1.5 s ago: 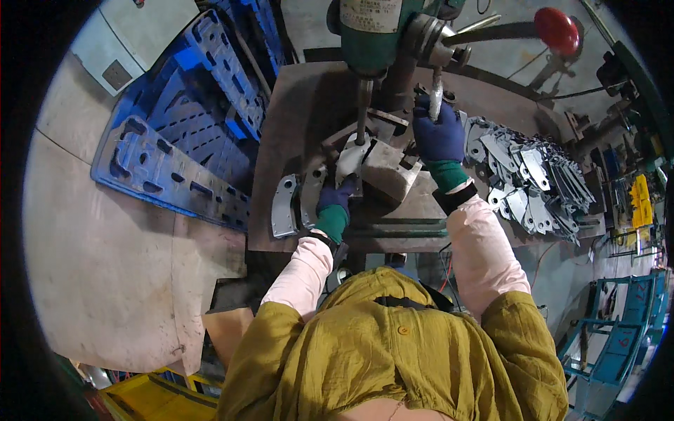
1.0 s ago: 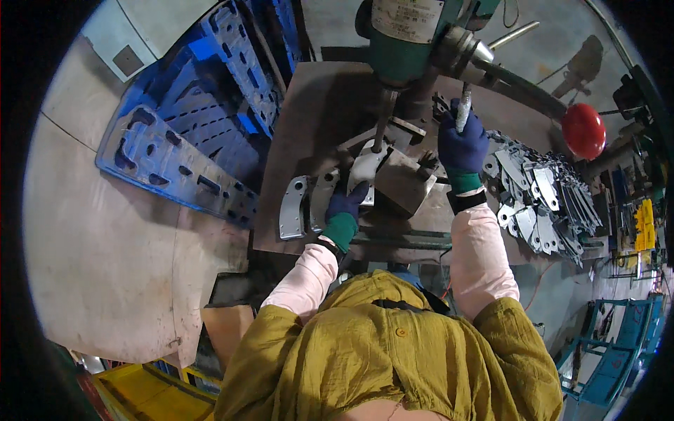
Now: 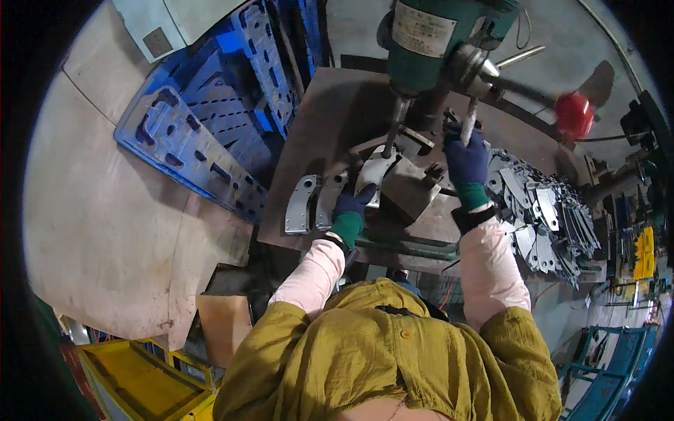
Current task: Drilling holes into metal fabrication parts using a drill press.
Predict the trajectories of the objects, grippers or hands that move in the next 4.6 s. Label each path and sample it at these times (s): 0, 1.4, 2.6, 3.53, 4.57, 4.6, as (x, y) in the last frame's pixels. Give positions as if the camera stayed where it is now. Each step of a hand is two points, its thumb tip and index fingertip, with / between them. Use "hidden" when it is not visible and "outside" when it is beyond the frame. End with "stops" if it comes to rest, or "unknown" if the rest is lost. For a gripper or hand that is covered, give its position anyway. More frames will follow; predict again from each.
drill press feed handle: (469, 121) (523, 91) (523, 91) (523, 91) (470, 147) (468, 146)
curved metal plate: (373, 175) (328, 204) (333, 197) stops
curved metal plate: hidden (521, 187) (511, 189) (368, 201) (373, 174) (374, 173)
left hand: (373, 185)/(357, 181) (318, 218)/(323, 228) (315, 223)/(313, 225) (360, 240)/(357, 219) (371, 188)/(366, 187) (371, 188)/(367, 188)
right hand: (453, 133)/(456, 128) (504, 184)/(479, 187) (512, 207)/(518, 197) (508, 140)/(465, 141) (469, 142)/(426, 134) (459, 150)/(427, 142)

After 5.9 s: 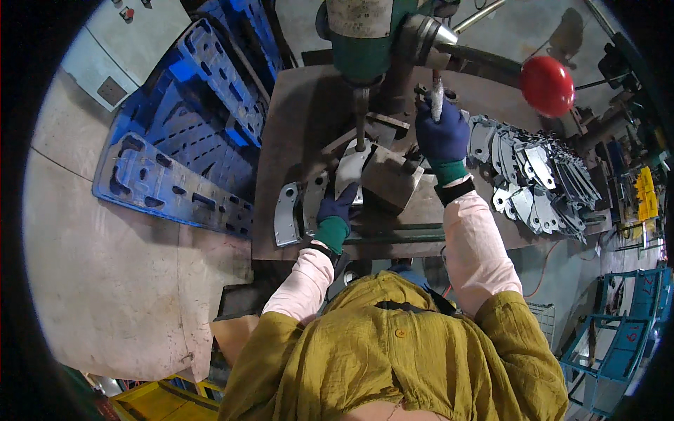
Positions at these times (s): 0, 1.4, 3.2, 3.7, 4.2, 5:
drill press feed handle: (437, 99) (436, 122) (432, 50) (432, 50) (432, 50) (491, 54)
curved metal plate: (351, 169) (350, 170) (309, 201) (317, 201) stops
curved metal plate: hidden hidden (509, 155) (505, 156) (432, 212) (349, 169)
left hand: (353, 183)/(346, 187) (350, 185)/(348, 184) (308, 233)/(299, 221) (303, 231)/(311, 235) (387, 226)/(392, 210) (348, 185)/(347, 183)
right hand: (422, 107)/(432, 94) (431, 105)/(389, 111) (496, 172)/(513, 159) (510, 170)/(512, 159) (475, 198)/(462, 177) (509, 16)/(447, 12)

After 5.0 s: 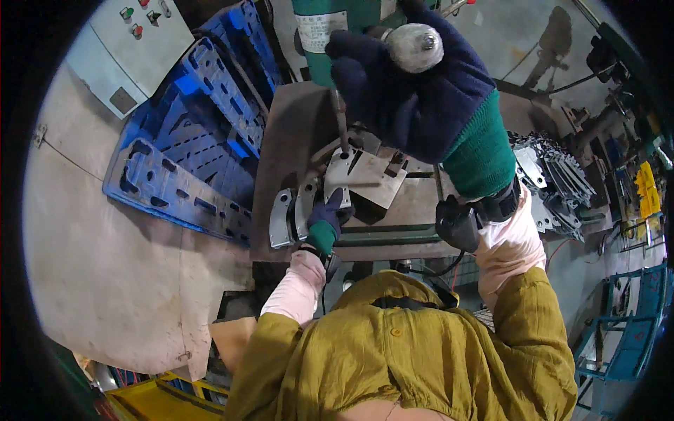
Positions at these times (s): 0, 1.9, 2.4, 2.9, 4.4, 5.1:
drill press feed handle: (413, 47) (413, 107) (424, 81) (422, 95) (384, 52) (384, 52)
curved metal plate: (338, 176) (340, 176) (338, 175) (344, 172) (305, 213) (303, 206)
left hand: (336, 191)/(337, 190) (340, 193)/(331, 190) (338, 190)/(334, 190) (338, 185)/(337, 193) (299, 238)/(307, 245) (290, 233)/(294, 238)
right hand: (429, 11)/(366, 22) (399, 117)/(407, 106) (409, 84)/(418, 74) (399, 114)/(406, 109) (460, 156)/(438, 165) (479, 161)/(487, 152)

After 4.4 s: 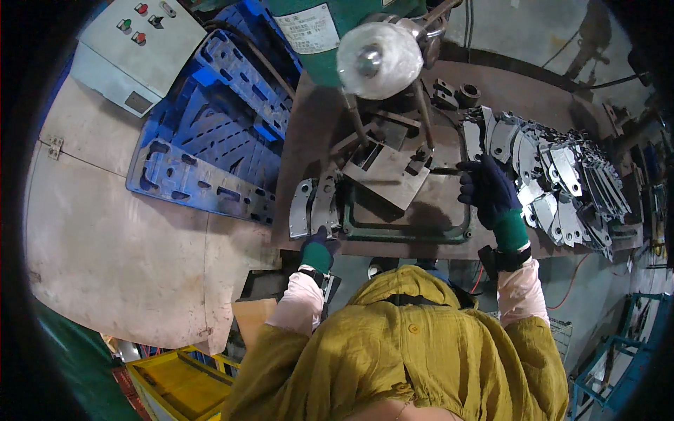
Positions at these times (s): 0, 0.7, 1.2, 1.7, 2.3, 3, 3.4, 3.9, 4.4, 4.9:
drill press feed handle: (381, 59) (381, 59) (381, 59) (381, 59) (419, 34) (422, 118) (426, 101) (441, 96) (448, 93) (469, 57)
curved metal plate: hidden (521, 144) (526, 157) (426, 222) (358, 176) (360, 167) stops
left hand: (321, 226)/(330, 233) (314, 220)/(318, 225) (347, 243)/(355, 242) (401, 234)/(407, 218) (358, 195)/(359, 191) (362, 183)/(362, 180) (355, 188)/(357, 184) (359, 181)/(357, 183) stops
right hand: (488, 158)/(464, 166) (513, 159)/(523, 150) (525, 172)/(527, 164) (466, 210)/(455, 189) outside/(323, 29) (394, 101)/(344, 103) (388, 133)/(388, 127) (414, 108)/(424, 101) (424, 105)/(432, 89) (444, 59)/(454, 48)

